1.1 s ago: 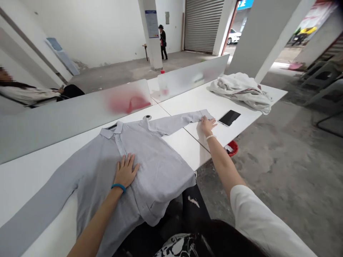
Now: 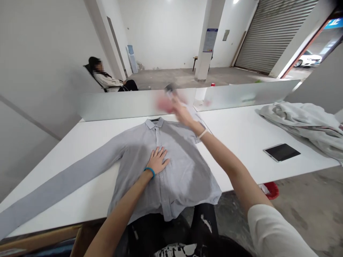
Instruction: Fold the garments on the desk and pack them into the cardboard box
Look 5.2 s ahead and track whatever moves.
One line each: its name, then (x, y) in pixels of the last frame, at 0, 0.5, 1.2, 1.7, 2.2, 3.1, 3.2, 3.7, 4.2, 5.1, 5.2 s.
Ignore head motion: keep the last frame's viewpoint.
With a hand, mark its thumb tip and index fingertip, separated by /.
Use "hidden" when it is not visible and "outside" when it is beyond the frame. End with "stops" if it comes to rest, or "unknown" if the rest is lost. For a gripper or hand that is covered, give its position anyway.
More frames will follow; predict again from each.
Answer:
light grey button-up shirt: hidden (164, 167) (163, 168) (167, 165) (166, 166) (166, 167) (165, 167) (164, 165) (163, 164) (159, 165) (158, 163)
left hand: (169, 160)/(167, 151) (156, 151)/(159, 148) (114, 151)/(111, 149) (11, 226)/outside unknown

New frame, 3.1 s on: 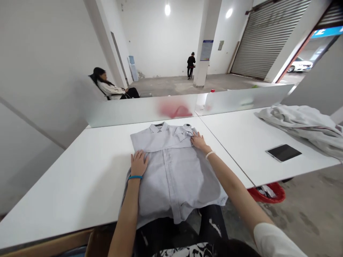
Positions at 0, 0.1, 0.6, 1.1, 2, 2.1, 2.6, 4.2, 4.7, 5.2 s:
light grey button-up shirt: (171, 170) (171, 170) (170, 168) (169, 167) (165, 168) (164, 167) (166, 168) (169, 176) (170, 191) (167, 167)
left hand: (146, 158)/(146, 154) (144, 158)/(143, 152) (145, 158)/(145, 152) (133, 159)/(134, 159) (144, 140)/(140, 139) (146, 140)/(142, 137) (140, 155)/(135, 148) (138, 244)/(138, 242) unknown
right hand: (192, 139)/(191, 138) (191, 137)/(190, 136) (194, 133)/(192, 129) (195, 145)/(194, 146) (186, 144)/(186, 138) (186, 144)/(186, 138) (186, 144)/(186, 138) (227, 210)/(226, 213) (256, 254)/outside (222, 133)/(216, 137)

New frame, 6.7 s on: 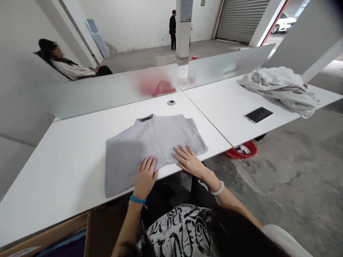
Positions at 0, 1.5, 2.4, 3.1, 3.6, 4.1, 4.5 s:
light grey button-up shirt: (153, 148) (157, 155) (146, 158) (134, 161) (133, 167) (134, 165) (142, 170)
left hand: (157, 170)/(156, 159) (159, 143)/(154, 137) (120, 155)/(131, 146) unknown
right hand: (178, 164)/(172, 154) (210, 159)/(204, 160) (178, 136)/(174, 137) (146, 184)/(141, 175) (170, 175)/(166, 180) (155, 183)/(153, 194) (162, 185)/(158, 188)

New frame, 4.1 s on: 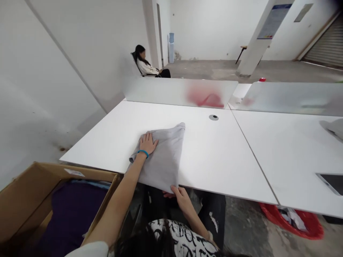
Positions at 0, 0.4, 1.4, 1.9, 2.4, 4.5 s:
light grey button-up shirt: (160, 157) (164, 165) (171, 171) (140, 168) (14, 237) (81, 223)
stack of folded coloured clothes: (72, 214) (72, 214) (72, 214) (72, 214) (72, 214) (92, 224)
left hand: (157, 140)/(152, 134) (158, 141)/(153, 135) (165, 147)/(166, 144) (117, 145)/(121, 139) outside (67, 253)/(72, 253)
right hand: (171, 183)/(164, 192) (176, 190)/(170, 189) (191, 197)/(194, 184) (165, 185)/(168, 168) (83, 200)/(79, 188) (98, 200)/(104, 201)

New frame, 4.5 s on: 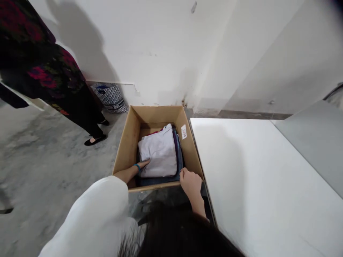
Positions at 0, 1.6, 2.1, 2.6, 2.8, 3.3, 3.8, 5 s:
right hand: (183, 171)/(182, 174) (178, 170)/(182, 166) (218, 220)/(225, 206) outside unknown

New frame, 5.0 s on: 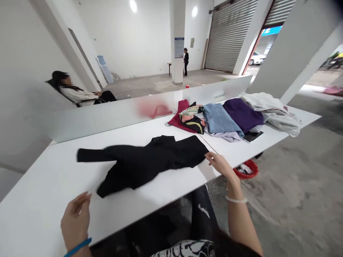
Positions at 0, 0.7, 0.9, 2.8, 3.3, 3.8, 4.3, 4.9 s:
black jacket with gold buttons: (150, 160) (148, 161) (148, 167) (152, 188) (156, 190) (158, 185) (156, 169) (150, 170)
left hand: (91, 193)/(90, 191) (125, 162)/(127, 160) (117, 205)/(118, 200) (88, 222)/(85, 229) (145, 196)/(148, 197) (152, 174)/(154, 168) (147, 148)/(147, 144) (152, 212)/(151, 215)
right hand: (206, 154)/(205, 155) (171, 150)/(168, 148) (178, 180)/(175, 179) (207, 133)/(205, 129) (180, 158)/(180, 156) (195, 183)/(189, 176) outside (187, 174)/(183, 164)

